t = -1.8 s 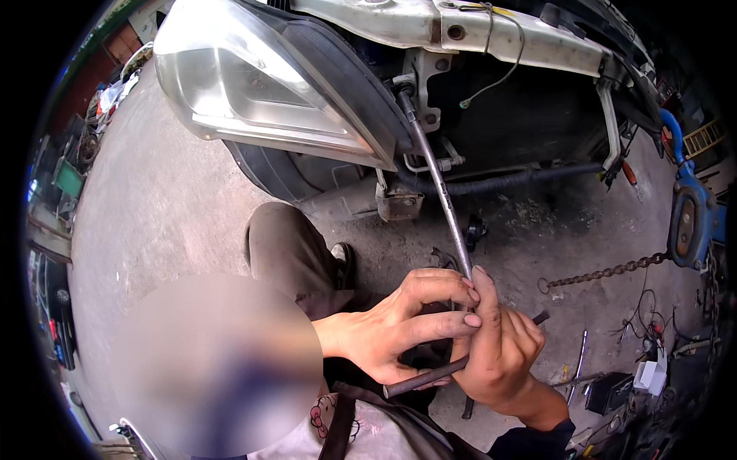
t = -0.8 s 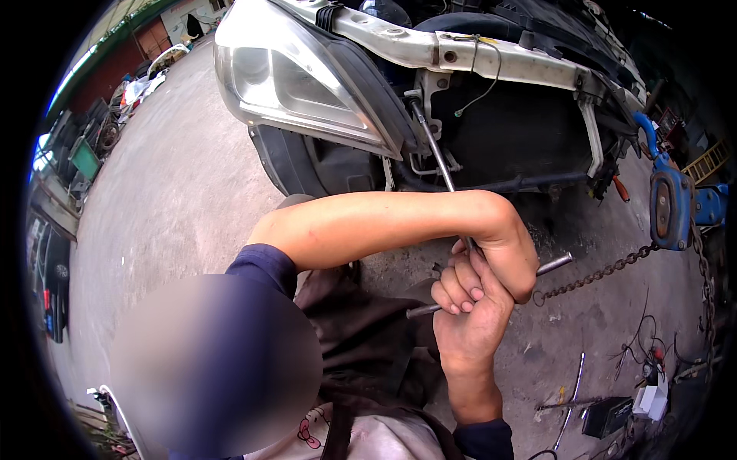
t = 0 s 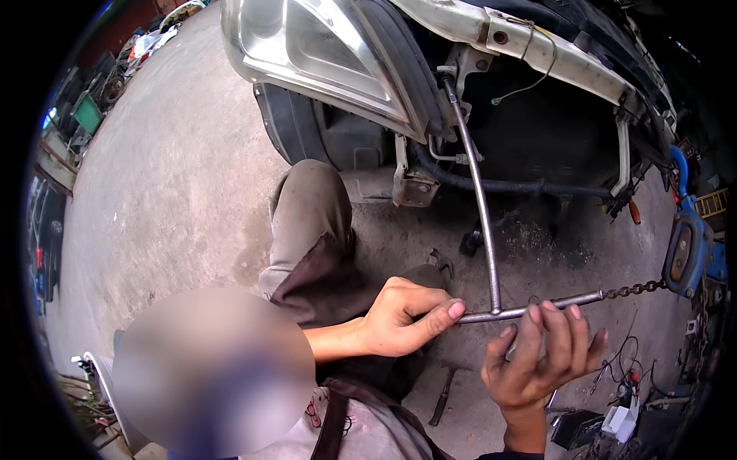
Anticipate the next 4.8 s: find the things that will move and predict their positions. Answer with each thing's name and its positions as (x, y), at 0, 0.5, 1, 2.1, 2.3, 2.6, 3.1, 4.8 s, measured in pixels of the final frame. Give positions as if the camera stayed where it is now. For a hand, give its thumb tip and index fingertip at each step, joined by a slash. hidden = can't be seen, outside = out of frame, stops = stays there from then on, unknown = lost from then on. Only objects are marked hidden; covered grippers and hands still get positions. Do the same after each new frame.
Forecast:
metal T-handle socket wrench: (484, 213) (485, 223) (481, 192) (475, 202) (480, 199) (476, 197) (481, 197) (514, 298)
left hand: (460, 313)/(450, 323) (465, 311)/(457, 308) (495, 344)/(524, 251) (528, 321)/(517, 298) (530, 330)/(527, 302) (495, 334)/(536, 298) (524, 308)/(543, 285) (445, 146)/(456, 111)
right hand: (521, 324)/(547, 312) (486, 258)/(503, 230) (474, 272)/(485, 243) (497, 285)/(508, 262) (466, 287)/(495, 258) (468, 290)/(477, 276) (477, 292)/(494, 272) (541, 349)/(530, 356)

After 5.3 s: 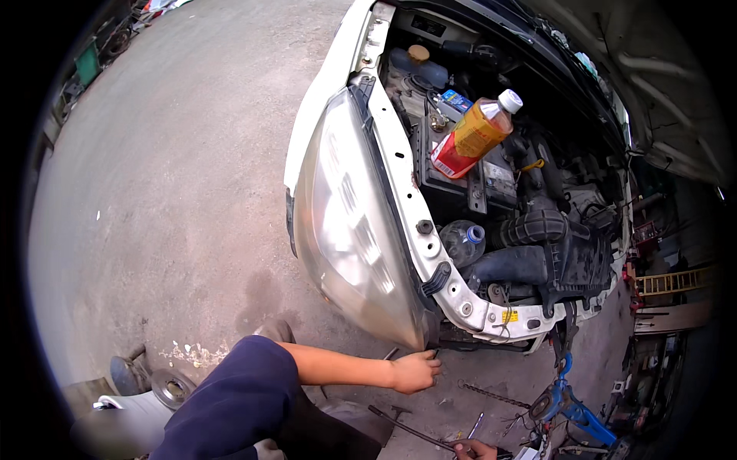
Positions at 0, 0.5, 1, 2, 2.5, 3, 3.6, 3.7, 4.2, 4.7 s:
metal T-handle socket wrench: (424, 437) (475, 419) hidden hidden hidden (642, 214) (476, 50) (462, 54) (451, 74) (451, 84)
left hand: (424, 386)/(427, 376) (262, 272)/(279, 284) (299, 209)/(327, 233) (360, 124)/(329, 100) (371, 109)/(330, 77) (367, 107)/(325, 78) (370, 107)/(325, 80) (370, 108)/(325, 81) (369, 106)/(325, 76) (371, 104)/(328, 76)
right hand: (459, 451)/(458, 448) (557, 416)/(537, 427) outside (435, 435)/(434, 437) (529, 449)/(526, 444) (713, 276)/(693, 272) (546, 55)/(532, 52) (530, 54)/(516, 51) (521, 86)/(495, 73) (517, 88)/(504, 82)

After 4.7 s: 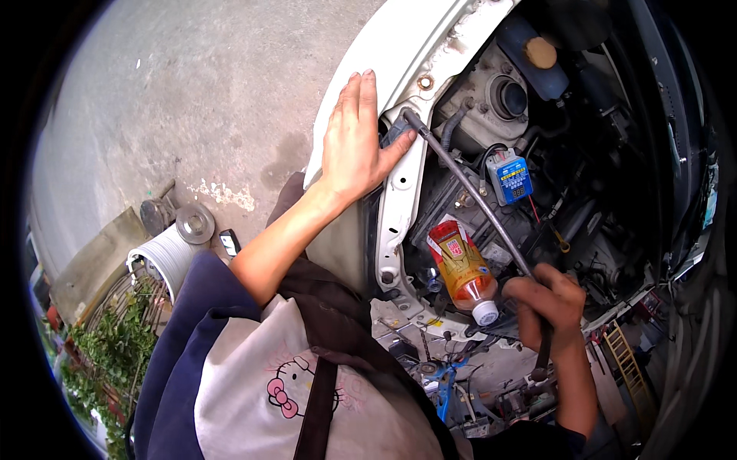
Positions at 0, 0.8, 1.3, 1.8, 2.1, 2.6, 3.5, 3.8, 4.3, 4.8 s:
metal T-handle socket wrench: (488, 212) (500, 202) (493, 223) (485, 225) (477, 228) (448, 226) (546, 202) (539, 206) (550, 210) (545, 229)
left hand: (408, 132)/(366, 73) (414, 119)/(371, 66) (414, 121)/(369, 66) (382, 167)/(336, 119) (378, 164)/(340, 120) (339, 200)/(316, 158) (498, 16)/outside (651, 67)/(662, 72) (639, 60)/(639, 56) (515, 12)/(505, 4)
right hand: (525, 295)/(514, 289) (555, 250)/(539, 255) (543, 262)/(525, 262) (541, 266)/(519, 265) (533, 267)/(508, 271) (521, 267)/(492, 268) (514, 248)/(481, 247) (526, 244)/(498, 238) (547, 239)/(518, 236) (572, 250)/(552, 249)

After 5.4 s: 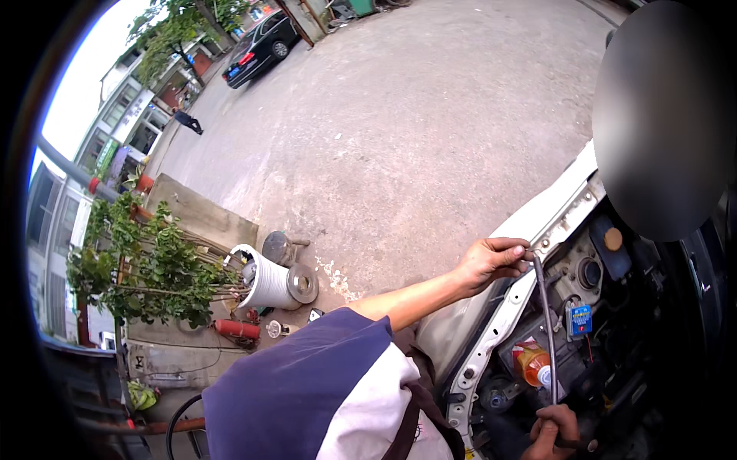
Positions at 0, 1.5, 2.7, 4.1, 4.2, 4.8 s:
metal T-handle socket wrench: (549, 337) (511, 356) (554, 317) (555, 326) (553, 326) (567, 272)
small metal bolt: (529, 254) (515, 244) (530, 265) (539, 284) (539, 284) hidden
left hand: (516, 248)/(524, 245) (510, 250)/(522, 236) (528, 276)/(530, 273) (520, 287)/(511, 238) (520, 286)/(511, 237) (526, 281)/(515, 237)
right hand: (550, 417)/(542, 412) (488, 429)/(489, 420) (570, 360)/(574, 344) (555, 365)/(547, 348) (554, 367)/(543, 346) (591, 258)/(594, 264)

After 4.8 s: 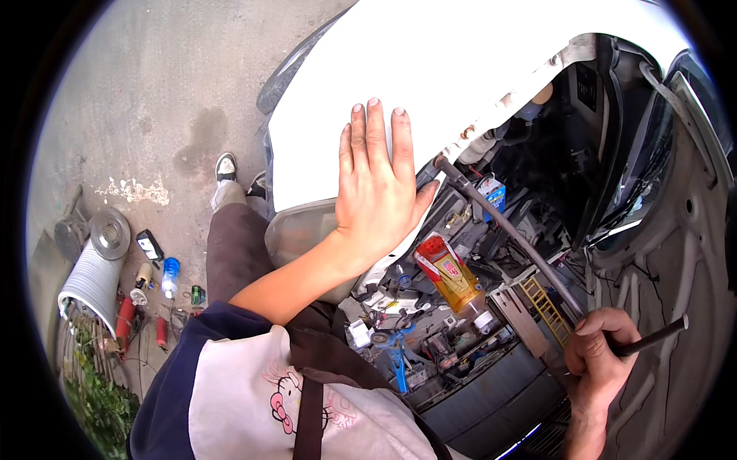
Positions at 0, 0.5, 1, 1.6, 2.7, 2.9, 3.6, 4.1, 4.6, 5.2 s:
metal T-handle socket wrench: (534, 255) (589, 271) (594, 280) (583, 290) (585, 276) (575, 268) (580, 241) (574, 255) (583, 251) (580, 259)
left hand: (428, 182)/(403, 110) (579, 268)/(589, 257) (571, 261)/(578, 255) (568, 279)/(566, 260) (566, 269)/(545, 239) (561, 264)/(541, 234) (564, 244)/(538, 214) (589, 282)/(580, 254) (601, 277)/(601, 264) (572, 264)/(589, 261)
right hand: (589, 324)/(587, 324) (626, 283)/(622, 264) (628, 349)/(647, 338) (603, 346)/(632, 323) (635, 352)/(657, 322) (635, 333)/(604, 343) (673, 292)/(644, 282) (649, 312)/(622, 329) (641, 313)/(634, 313) (606, 291)/(602, 296)

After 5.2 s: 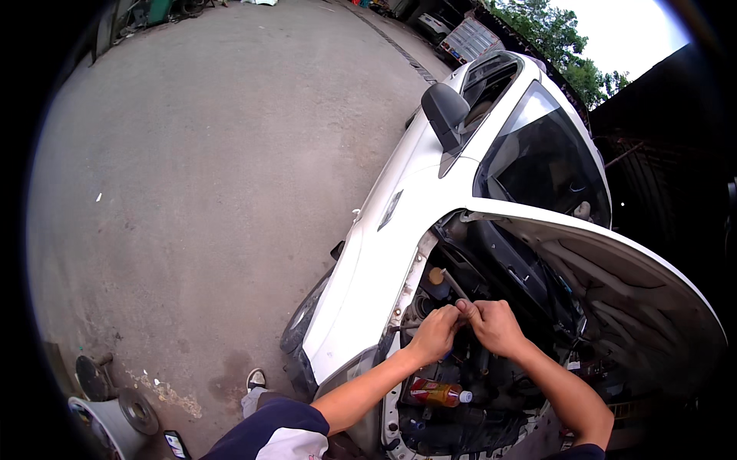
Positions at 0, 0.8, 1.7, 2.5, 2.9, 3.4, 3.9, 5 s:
metal T-handle socket wrench: (451, 315) (456, 296) (448, 298) (436, 307) (425, 280) (472, 316) (434, 303) (452, 293)
left hand: (460, 323)/(465, 315) (450, 311)/(449, 305) (444, 313)/(443, 306) (442, 317)/(440, 304) (417, 256)/(432, 272) (465, 267)/(475, 284) (453, 297)/(445, 285) (450, 282)/(463, 285)
right hand: (463, 311)/(477, 317) (470, 309)/(471, 302) (457, 305)/(471, 311) (458, 312)/(469, 304) (438, 293)/(449, 284) (484, 308)/(474, 284) (451, 278)/(453, 272) (479, 274)/(472, 283)

